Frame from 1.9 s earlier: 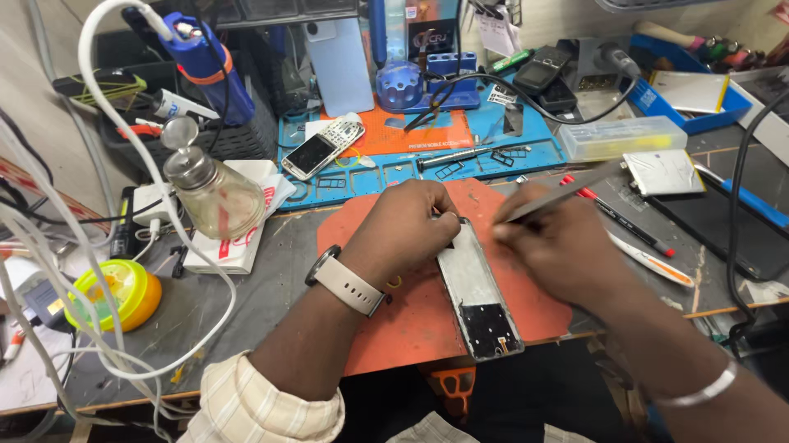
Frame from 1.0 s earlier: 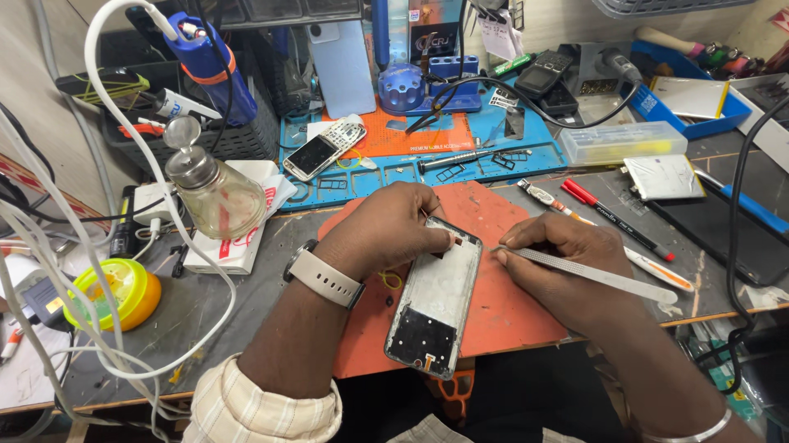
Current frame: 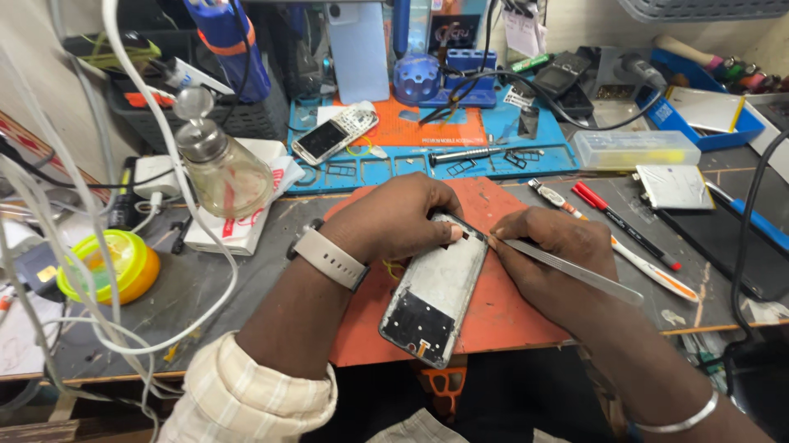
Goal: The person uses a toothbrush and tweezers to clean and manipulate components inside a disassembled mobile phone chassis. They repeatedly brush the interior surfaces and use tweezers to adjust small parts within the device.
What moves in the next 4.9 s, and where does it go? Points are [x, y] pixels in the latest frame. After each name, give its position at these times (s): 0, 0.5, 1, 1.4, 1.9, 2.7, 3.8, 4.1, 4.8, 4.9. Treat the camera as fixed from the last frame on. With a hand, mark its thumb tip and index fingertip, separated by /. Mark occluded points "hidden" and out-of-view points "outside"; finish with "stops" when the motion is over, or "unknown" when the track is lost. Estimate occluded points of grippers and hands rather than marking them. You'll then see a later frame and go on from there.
phone chassis: [435, 292] [439, 293] [444, 288] [427, 267] [420, 276] stops
metal tweezers: [567, 268] [550, 251] [558, 267] [538, 215] [515, 186] [541, 187] [515, 174] stops
left hand: [456, 243]/[456, 223] [462, 238]/[457, 216] [449, 242]/[420, 222] [436, 230]/[424, 215] [441, 233]/[426, 219] [441, 244]/[426, 232] stops
right hand: [502, 243]/[508, 242] [467, 231]/[478, 230] [481, 245]/[495, 243] [465, 219]/[472, 211] [458, 215]/[466, 206] [473, 230]/[479, 222] [462, 227]/[467, 219] stops

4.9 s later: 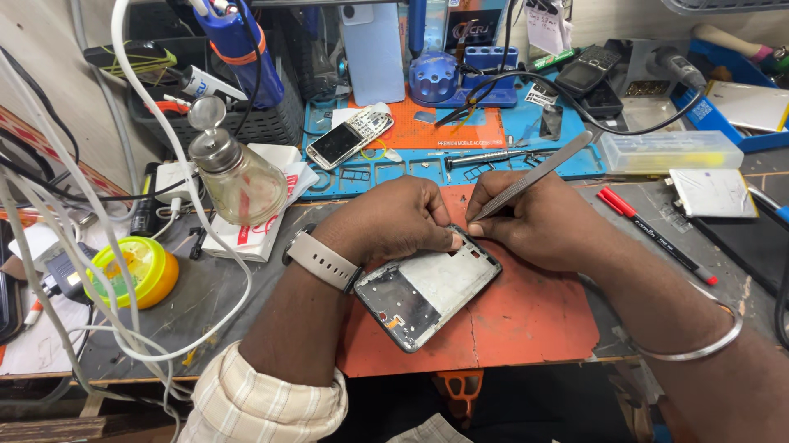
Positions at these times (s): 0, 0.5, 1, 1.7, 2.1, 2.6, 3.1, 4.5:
phone chassis: [429, 283] [429, 285] [428, 286] [429, 289] [429, 288] [435, 281] [455, 203] [424, 291]
metal tweezers: [531, 177] [533, 177] [529, 175] [536, 170] [528, 173] [578, 191] [617, 179] [539, 179]
left hand: [458, 250]/[436, 238] [458, 252]/[436, 239] [458, 253]/[436, 240] [455, 255]/[440, 240] [456, 254]/[445, 240] [449, 252]/[452, 229] [363, 83]/[411, 124] [444, 230]/[440, 219]
right hand: [472, 232]/[480, 225] [474, 233]/[481, 227] [474, 233]/[481, 227] [474, 226]/[481, 219] [473, 231]/[481, 224] [483, 216]/[475, 211] [512, 188]/[504, 186] [487, 206]/[485, 201]

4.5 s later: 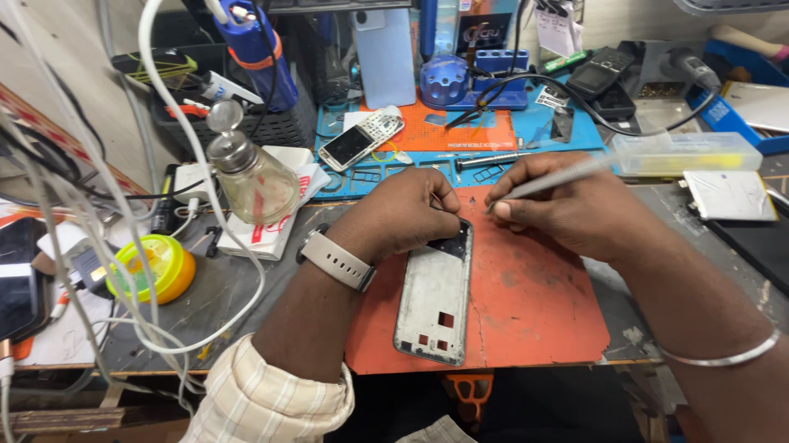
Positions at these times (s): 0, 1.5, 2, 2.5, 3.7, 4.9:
phone chassis: [435, 290] [417, 293] [419, 293] [420, 292] [420, 288] [416, 283]
metal tweezers: [552, 181] [539, 191] [532, 194] [538, 191] [528, 210] [524, 207]
left hand: [456, 231]/[452, 220] [446, 229]/[439, 228] [446, 227]/[434, 226] [448, 228]/[435, 225] [450, 224]/[436, 225] [442, 219]/[437, 229]
right hand: [499, 207]/[497, 202] [481, 236]/[482, 229] [479, 235]/[479, 230] [481, 236]/[482, 233] [493, 229]/[481, 227] [476, 224]/[478, 221]

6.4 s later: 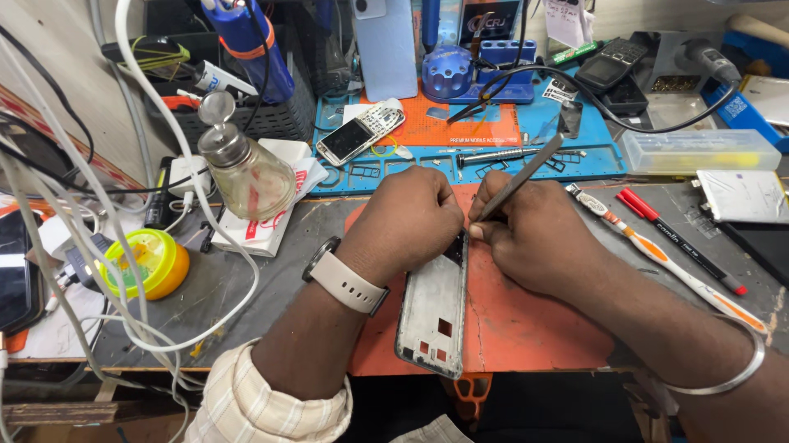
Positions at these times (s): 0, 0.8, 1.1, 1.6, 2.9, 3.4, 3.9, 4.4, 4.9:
phone chassis: [435, 299] [435, 283] [435, 285] [433, 281] [442, 301] [442, 300] [442, 301] [441, 301] [426, 285]
metal tweezers: [518, 180] [513, 194] [524, 205] [518, 206] [522, 160] [525, 168] [534, 162] [527, 176] [503, 187]
left hand: [452, 204]/[445, 210] [438, 212]/[427, 225] [439, 210]/[433, 217] [434, 213]/[434, 220] [452, 206]/[440, 208] [452, 203]/[440, 204] [451, 208]/[440, 204] [449, 203]/[441, 206] [444, 212]/[440, 220]

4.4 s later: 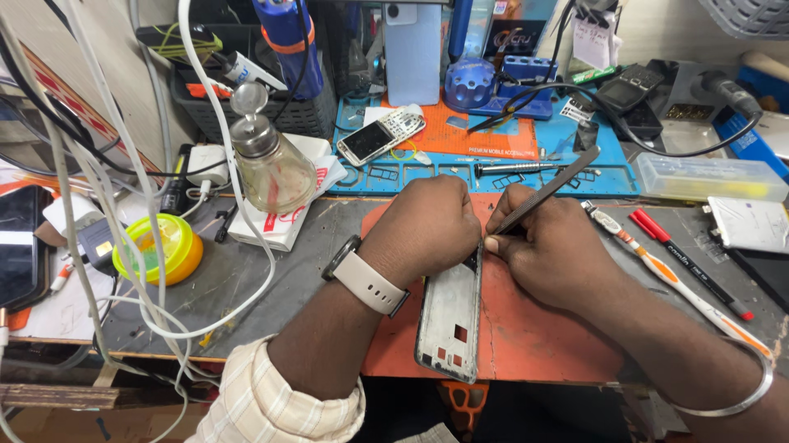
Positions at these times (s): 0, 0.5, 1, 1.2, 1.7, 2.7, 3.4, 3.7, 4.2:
phone chassis: [451, 308] [436, 291] [436, 290] [442, 293] [442, 290] [445, 289] [450, 287] stops
metal tweezers: [545, 192] [522, 200] [613, 187] [615, 178] [613, 194] [577, 192] [562, 195] [558, 197] [552, 187]
left hand: [466, 212]/[457, 215] [459, 221]/[454, 229] [464, 218]/[459, 219] [474, 218]/[463, 199] [464, 235]/[467, 231] [472, 245]/[459, 241] stops
right hand: [486, 238]/[499, 229] [490, 235]/[501, 229] [499, 202]/[514, 193] [520, 200]/[535, 193] [514, 212]/[524, 204] [500, 238]/[507, 233] [494, 237]/[505, 232] [493, 236]/[508, 230] [491, 230]/[502, 225]

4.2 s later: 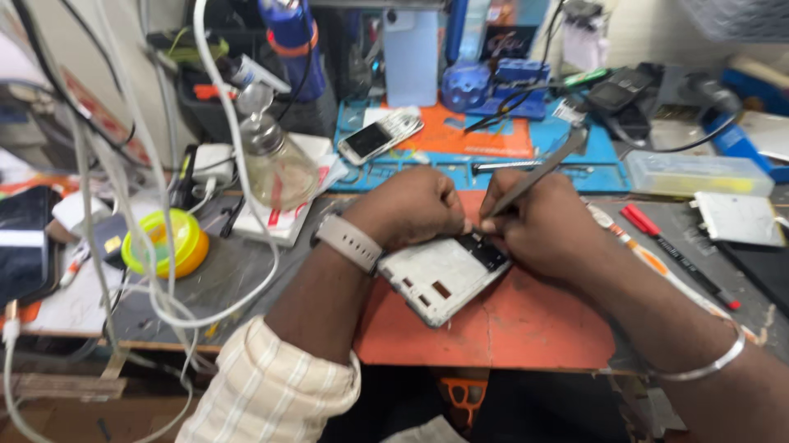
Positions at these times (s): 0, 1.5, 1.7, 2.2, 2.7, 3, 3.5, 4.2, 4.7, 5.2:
metal tweezers: [535, 176] [516, 188] [523, 179] [530, 183] [527, 181] [529, 186] [516, 193] [546, 171] [526, 176] [512, 179]
left hand: [462, 230]/[449, 230] [457, 241]/[443, 237] [458, 240]/[444, 237] [454, 242]/[439, 240] [452, 241]/[437, 244] [460, 238]/[445, 239] stops

